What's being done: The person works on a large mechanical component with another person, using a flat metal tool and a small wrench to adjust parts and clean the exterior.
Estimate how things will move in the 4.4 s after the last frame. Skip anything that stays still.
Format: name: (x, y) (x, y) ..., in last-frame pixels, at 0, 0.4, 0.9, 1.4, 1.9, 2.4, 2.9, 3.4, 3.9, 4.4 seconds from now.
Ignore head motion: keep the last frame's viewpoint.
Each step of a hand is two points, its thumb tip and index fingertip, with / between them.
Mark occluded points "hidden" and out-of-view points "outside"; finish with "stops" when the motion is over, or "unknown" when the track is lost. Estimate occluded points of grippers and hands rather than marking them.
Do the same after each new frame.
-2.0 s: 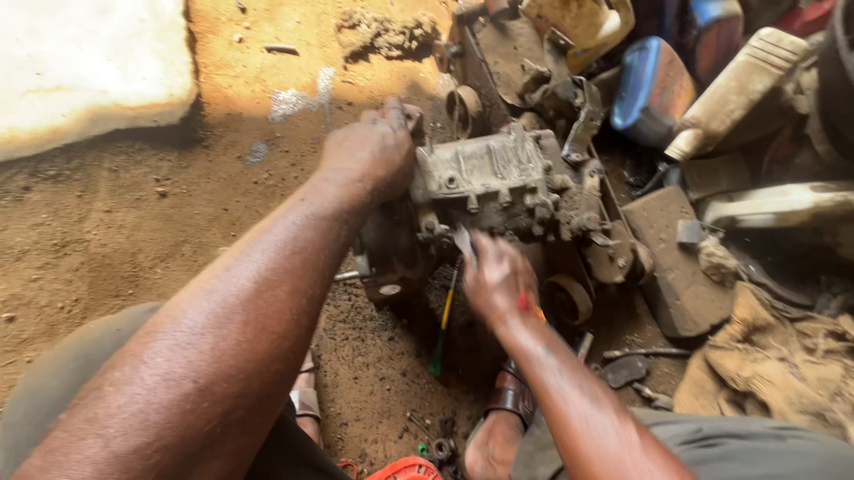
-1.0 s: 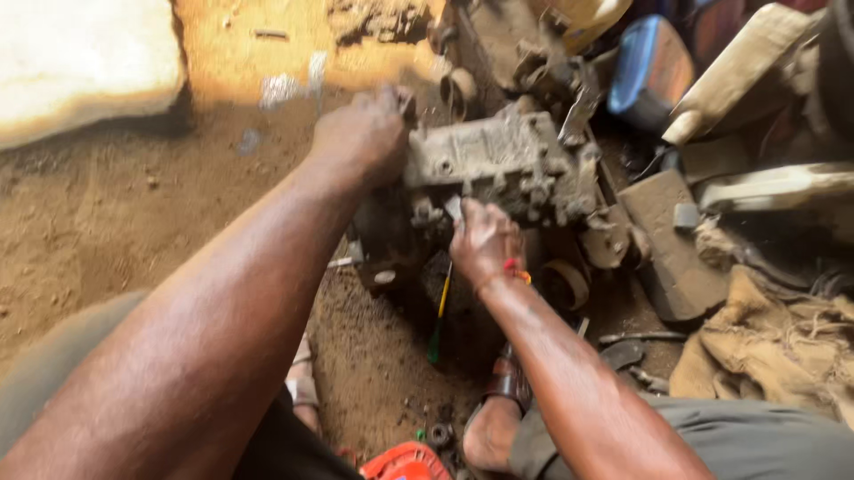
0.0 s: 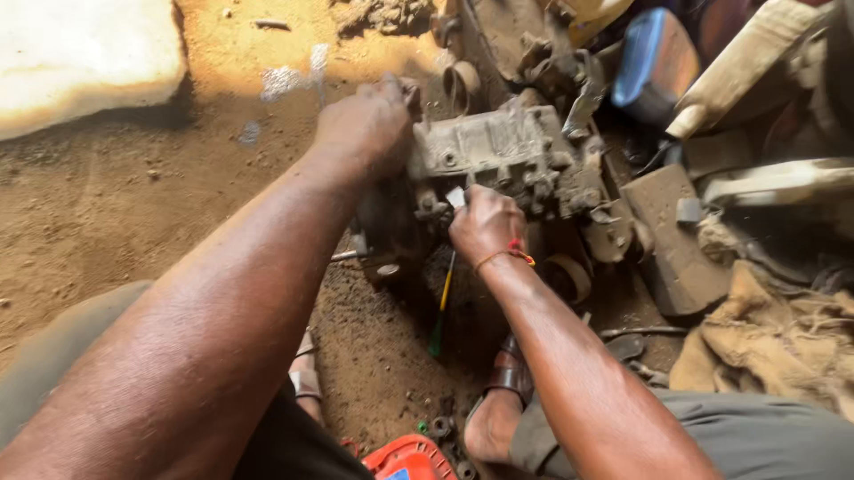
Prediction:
long flat metal blade: (458, 200) (458, 200) (470, 228) (469, 202) (598, 214) (585, 213) (589, 194) (602, 168) (584, 195) (476, 217)
right hand: (470, 223)/(474, 215) (467, 213)/(472, 211) (469, 226)/(481, 220) (472, 211)/(482, 199) (511, 189)/(490, 181) (502, 185)/(493, 184) (487, 183)/(474, 184) (491, 187)/(488, 191) (479, 189)/(480, 196) (488, 225)/(492, 226)

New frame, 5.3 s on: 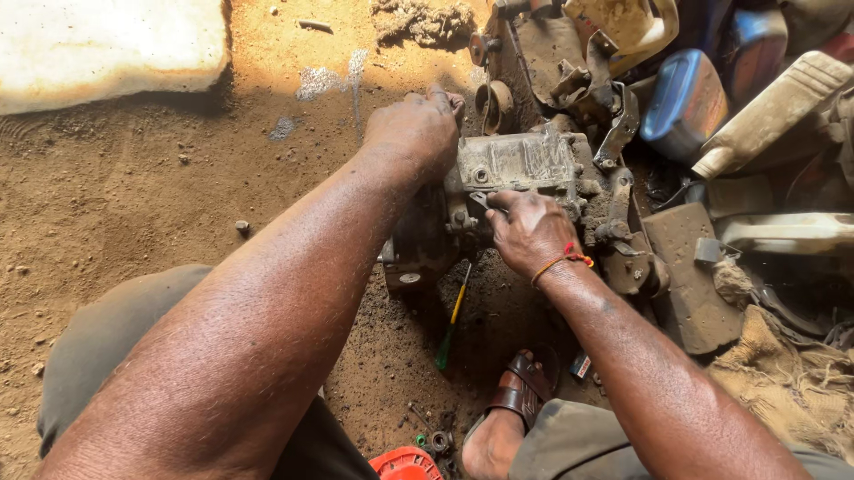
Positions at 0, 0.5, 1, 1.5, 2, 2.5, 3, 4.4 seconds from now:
long flat metal blade: (482, 201) (497, 198) (496, 197) (488, 199) (498, 211) (628, 292) (616, 311) (581, 319)
left hand: (437, 124)/(429, 81) (440, 122)/(431, 81) (439, 127)/(426, 88) (440, 126)/(430, 93) (439, 129)/(428, 89) (440, 130)/(429, 101) (438, 128)/(426, 104) (434, 120)/(425, 82)
right hand: (492, 212)/(497, 200) (504, 209)/(511, 202) (501, 209)/(507, 201) (502, 208)/(506, 198) (505, 217)/(510, 207) (503, 232)/(509, 215) (513, 262)/(518, 250) (558, 234)/(556, 235)

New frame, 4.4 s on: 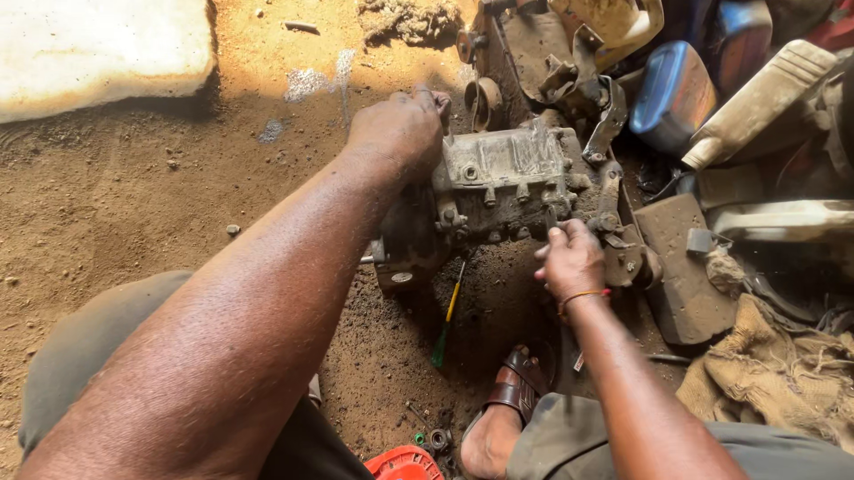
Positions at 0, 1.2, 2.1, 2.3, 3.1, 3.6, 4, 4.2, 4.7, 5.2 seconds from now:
long flat metal blade: (574, 313) hidden hidden hidden (482, 245) (478, 247) (475, 248) (474, 248) (531, 333) (544, 322)
left hand: (423, 122)/(414, 85) (424, 130)/(412, 106) (423, 127)/(410, 111) (424, 133)/(407, 114) (428, 131)/(416, 107) (426, 132)/(417, 113) (427, 132)/(416, 99) (429, 130)/(415, 103) (427, 133)/(416, 94) (423, 127)/(416, 90)
right hand: (549, 230)/(547, 232) (532, 237)/(534, 231) (528, 246)/(531, 245) (528, 246)/(532, 245) (498, 254)/(502, 247) (515, 240)/(515, 234) (505, 246)/(505, 243) (490, 256)/(492, 250) (519, 237)/(517, 234) (540, 231)/(535, 239)

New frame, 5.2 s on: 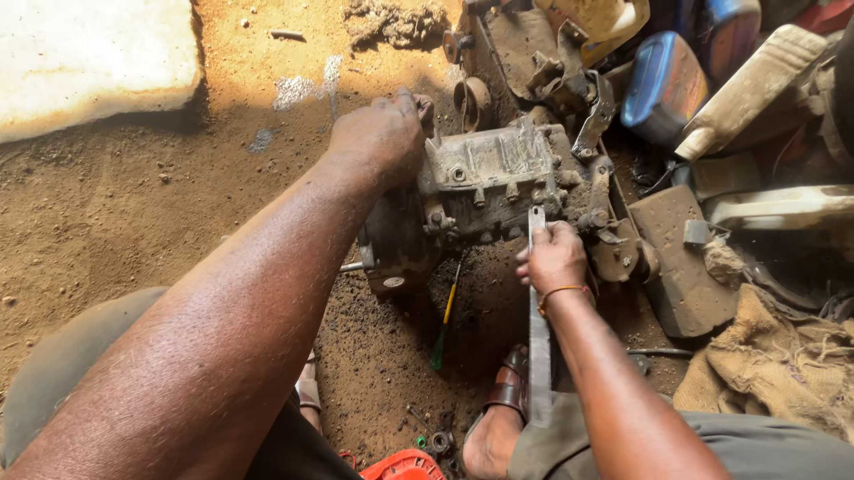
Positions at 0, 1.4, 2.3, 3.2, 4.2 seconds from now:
long flat metal blade: (538, 317) (561, 307) (534, 326) (536, 321) (537, 306)
left hand: (405, 128)/(396, 91) (410, 129)/(394, 113) (412, 131)/(395, 113) (407, 128)/(399, 107) (410, 119)/(397, 101)
right hand: (529, 226)/(525, 235) (530, 213)/(525, 225) (516, 240)/(506, 243) (507, 218)/(502, 233) (498, 206)/(494, 219)

